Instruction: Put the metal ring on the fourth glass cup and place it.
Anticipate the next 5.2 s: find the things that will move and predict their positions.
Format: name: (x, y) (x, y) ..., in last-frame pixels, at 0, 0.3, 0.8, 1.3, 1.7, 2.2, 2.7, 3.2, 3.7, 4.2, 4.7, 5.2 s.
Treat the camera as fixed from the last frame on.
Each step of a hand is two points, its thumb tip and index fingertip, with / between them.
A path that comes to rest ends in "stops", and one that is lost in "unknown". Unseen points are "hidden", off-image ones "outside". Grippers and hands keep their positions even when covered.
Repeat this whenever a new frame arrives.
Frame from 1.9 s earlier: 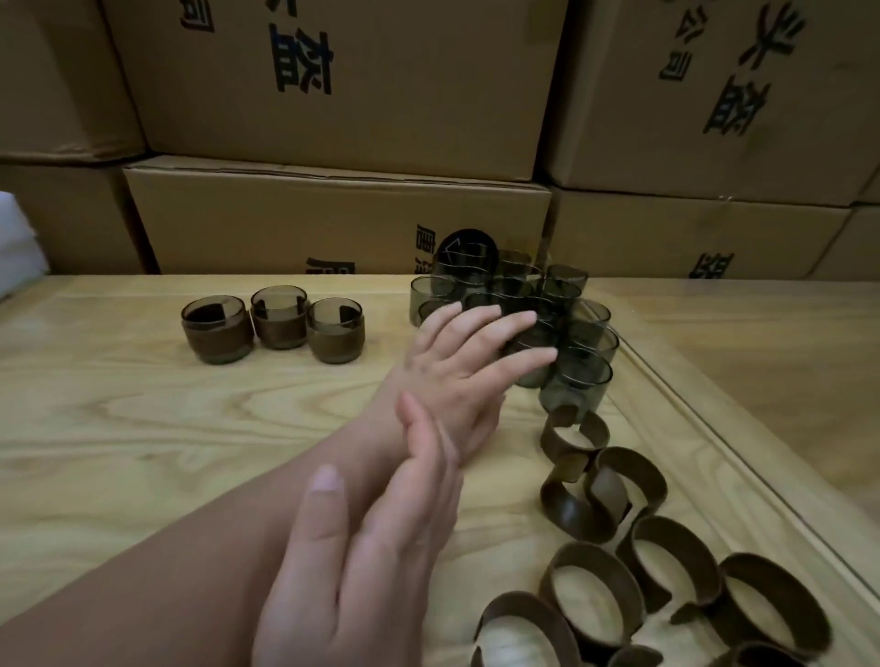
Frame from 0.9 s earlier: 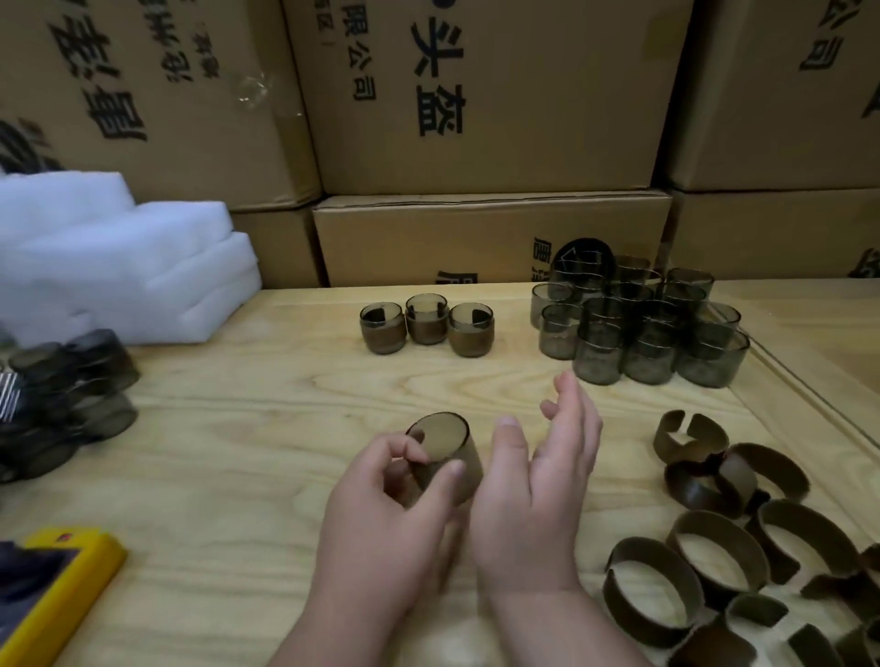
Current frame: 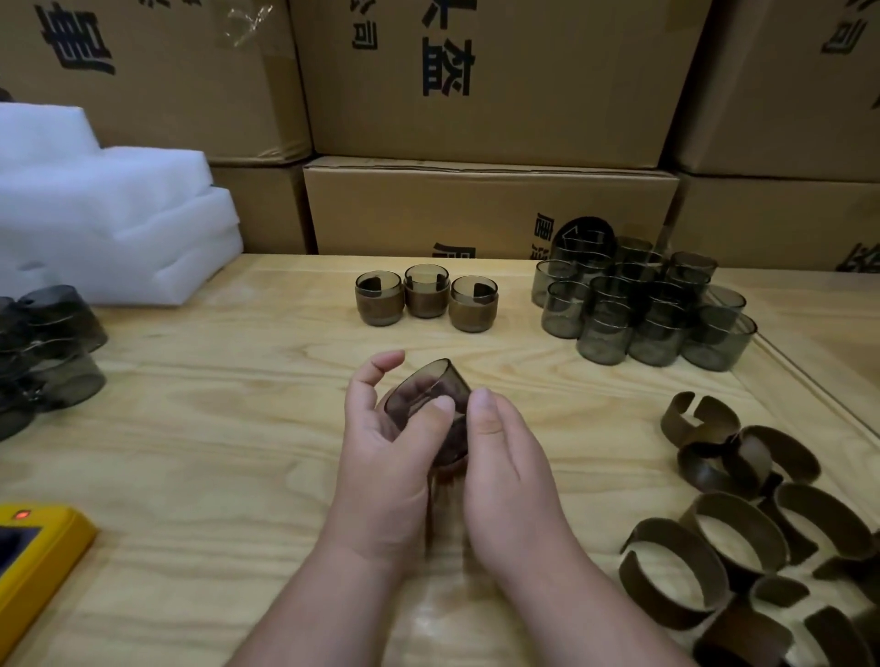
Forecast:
smoky glass cup: (428, 410) (468, 416) (436, 402) (427, 414) (435, 421) (431, 423) (418, 422) (430, 413) (488, 394) (479, 404) (497, 408) (503, 413)
left hand: (449, 412)/(413, 355) (480, 421)/(440, 344) (433, 394)/(414, 345) (408, 362)/(432, 375) (420, 371)/(436, 380) (411, 375)/(428, 382) (391, 367)/(418, 371) (382, 369)/(419, 367) (481, 414)/(497, 380) (497, 438)/(470, 368) (513, 458)/(477, 358) (503, 457)/(507, 377)
right hand: (484, 392)/(435, 404) (532, 385)/(457, 398) (438, 389)/(447, 377) (423, 424)/(450, 360) (415, 431)/(434, 376) (419, 427)/(444, 390) (403, 469)/(404, 371) (405, 441)/(460, 363) (506, 395)/(506, 347) (479, 402)/(493, 347) (473, 399)/(510, 353) (457, 394)/(519, 382)

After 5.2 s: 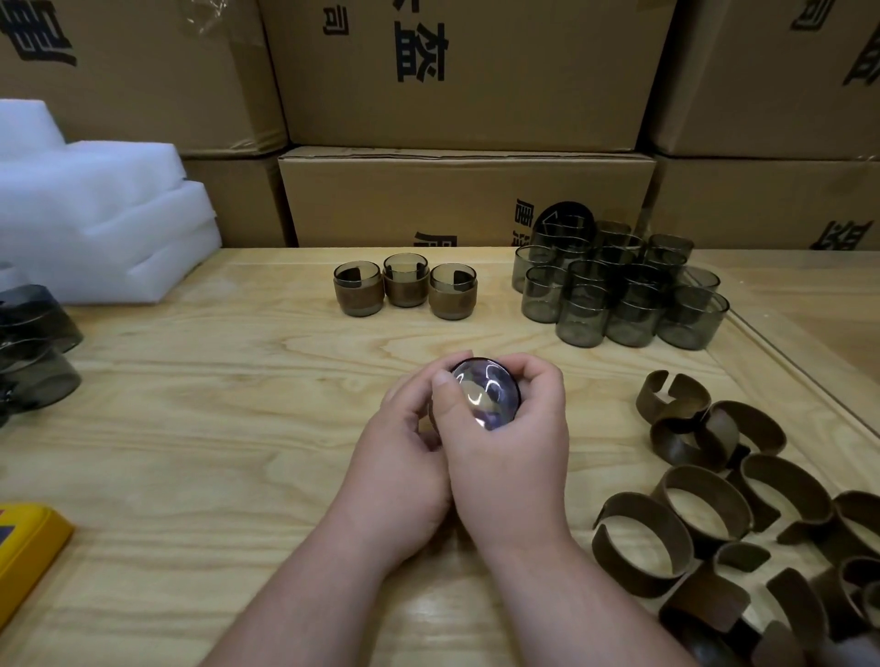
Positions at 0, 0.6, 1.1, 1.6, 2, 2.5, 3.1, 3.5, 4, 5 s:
smoky glass cup: (476, 396) (481, 403) (454, 377) (446, 374) (462, 380) (472, 402) (471, 387) (476, 411) (447, 376) (418, 408)
left hand: (480, 440)/(480, 361) (489, 471)/(493, 366) (490, 426)/(463, 363) (479, 424)/(436, 349) (479, 430)/(459, 355) (489, 455)/(470, 360) (485, 440)/(468, 361) (496, 471)/(493, 363) (458, 412)/(396, 320) (403, 365)/(412, 341)
right hand: (431, 379)/(491, 365) (530, 361)/(515, 366) (460, 380)/(482, 345) (422, 387)/(464, 337) (430, 386)/(479, 355) (501, 351)/(502, 372) (415, 387)/(470, 350) (496, 351)/(496, 373) (522, 356)/(495, 358) (416, 392)/(410, 380)

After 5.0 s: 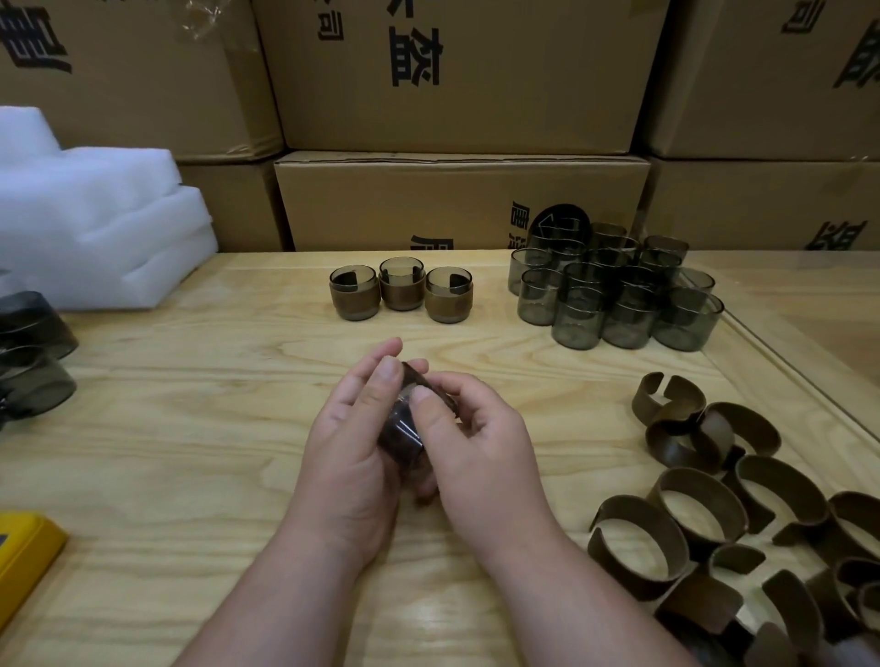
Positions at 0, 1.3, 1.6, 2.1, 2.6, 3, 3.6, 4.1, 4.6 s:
smoky glass cup: (413, 413) (397, 387) (404, 388) (432, 394) (396, 385) (416, 384) (461, 409) (456, 395) (465, 405)
left hand: (397, 370)/(406, 346) (461, 414)/(438, 368) (472, 418)/(435, 366) (485, 427)/(416, 367) (421, 379)/(402, 353) (470, 415)/(414, 350) (466, 444)/(467, 361) (475, 435)/(457, 354) (506, 461)/(476, 368)
right hand: (411, 397)/(404, 384) (469, 371)/(438, 373) (421, 395)/(430, 353) (440, 385)/(441, 364) (453, 388)/(428, 382) (432, 391)/(447, 358) (458, 357)/(484, 377) (427, 381)/(454, 352) (509, 360)/(462, 381)

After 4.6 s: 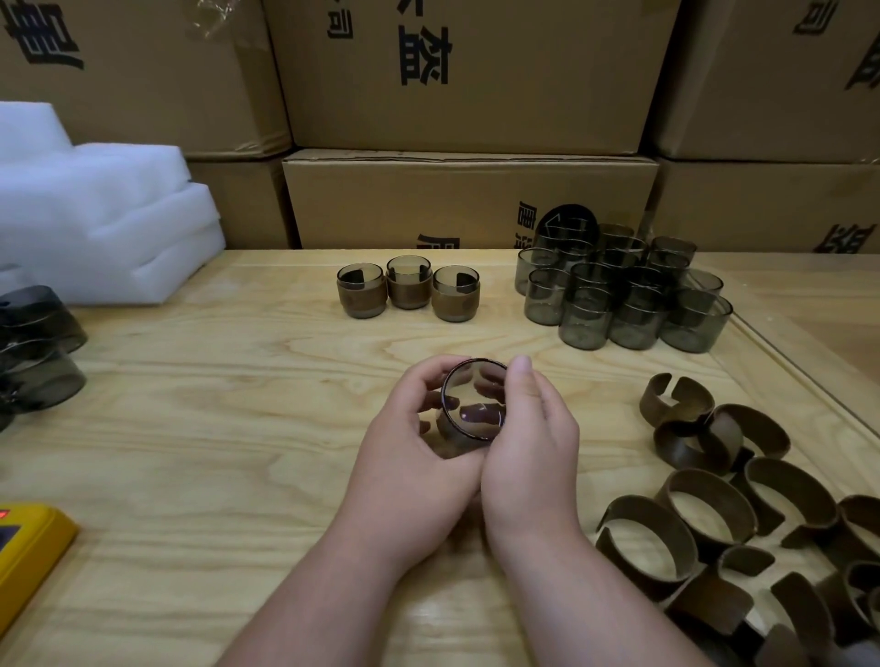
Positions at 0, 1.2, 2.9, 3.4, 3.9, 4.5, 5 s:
smoky glass cup: (474, 403) (404, 396) hidden (441, 401) (449, 410) (448, 416) (439, 418)
brown open metal ring: (646, 547) (646, 547) (646, 547) (620, 517) (409, 352) (440, 376) (440, 368)
left hand: (515, 459)/(485, 367) (425, 375)/(415, 361) (617, 538)/(669, 497) (616, 547)/(651, 502) (398, 368)/(400, 333) (437, 392)/(443, 353) (410, 378)/(395, 341)
right hand: (518, 359)/(471, 379) (450, 374)/(429, 367) unknown

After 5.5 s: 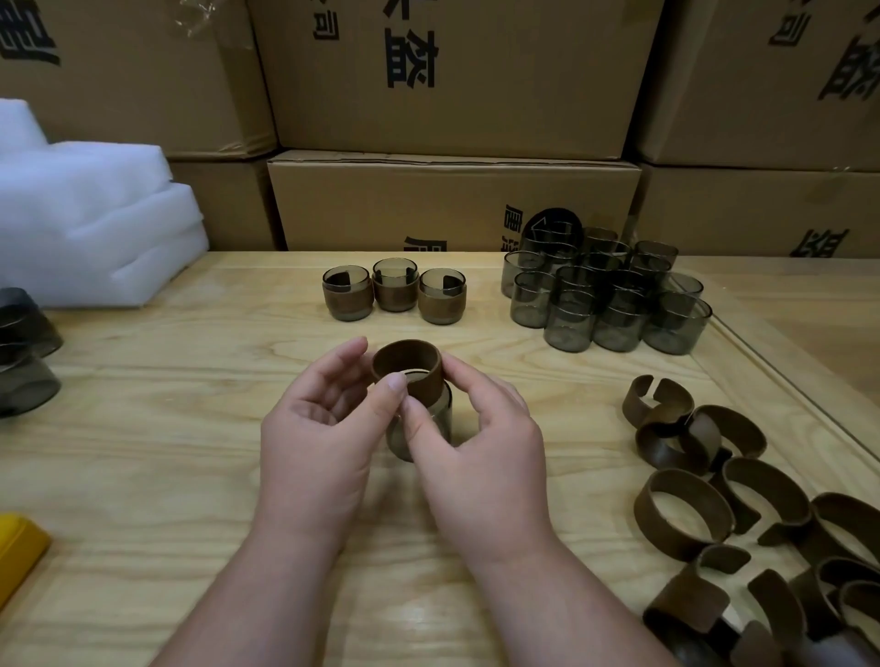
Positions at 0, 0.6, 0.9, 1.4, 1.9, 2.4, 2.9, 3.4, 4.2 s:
smoky glass cup: (419, 422) (419, 422) (419, 422) (411, 407) (452, 394) (416, 362) (420, 358) (425, 375) (392, 412)
brown open metal ring: (408, 373) (415, 385) (415, 388) (412, 393) (444, 374) (416, 350) (421, 349) (426, 372) (395, 420)
left hand: (399, 388)/(368, 341) (398, 409)/(389, 361) (398, 408)/(389, 361) (390, 391)/(386, 356) (443, 438)/(424, 354) (378, 374)/(387, 350) (385, 373)/(410, 369) (394, 377)/(395, 359) (318, 359)/(348, 346)
right hand: (402, 403)/(430, 356) (415, 416)/(428, 371) (416, 417)/(429, 386) (403, 419)/(430, 358) (486, 363)/(451, 378) (450, 364)/(440, 349) (443, 366)/(443, 359) (450, 361)/(457, 357) (366, 433)/(405, 398)

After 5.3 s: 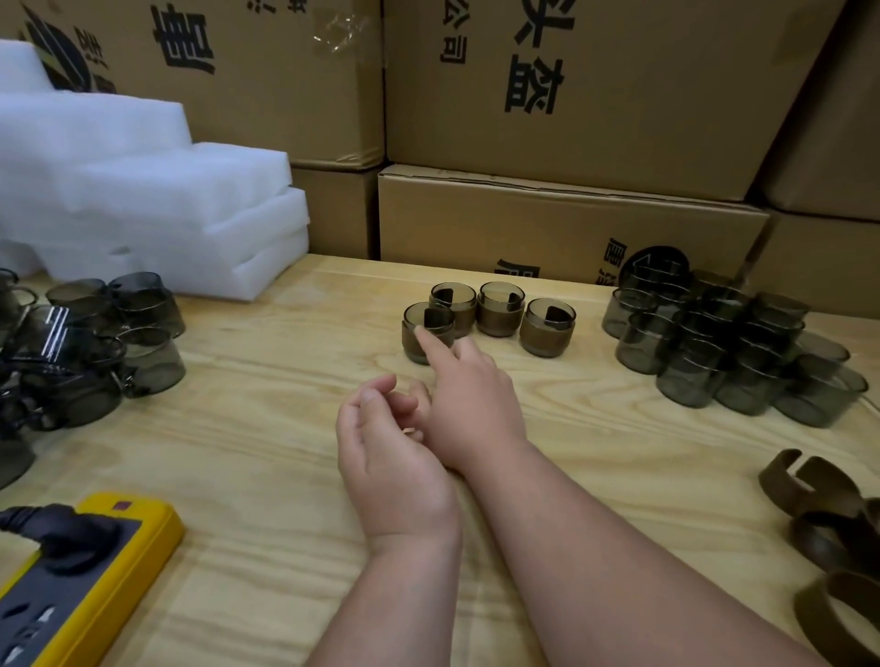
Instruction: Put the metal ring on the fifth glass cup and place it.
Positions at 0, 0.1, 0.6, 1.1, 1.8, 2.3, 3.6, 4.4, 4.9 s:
smoky glass cup: (690, 374) (690, 374) (690, 374) (694, 370) (608, 479) (533, 424) (533, 423) (530, 398) (522, 391)
left hand: (361, 397)/(391, 379) (362, 398)/(394, 382) (370, 399)/(401, 388) (374, 401)/(405, 389) (552, 501)/(537, 391) (588, 479)/(560, 397) (506, 396)/(554, 400) (532, 409)/(505, 366) (506, 388)/(496, 365)
right hand: (417, 376)/(419, 322) (426, 375)/(430, 321) (616, 371)/(706, 341) (650, 379)/(711, 350) (644, 480)/(646, 471) (575, 420)/(586, 408) (604, 411)/(583, 402) (588, 420)/(580, 380) (601, 413)/(560, 384)

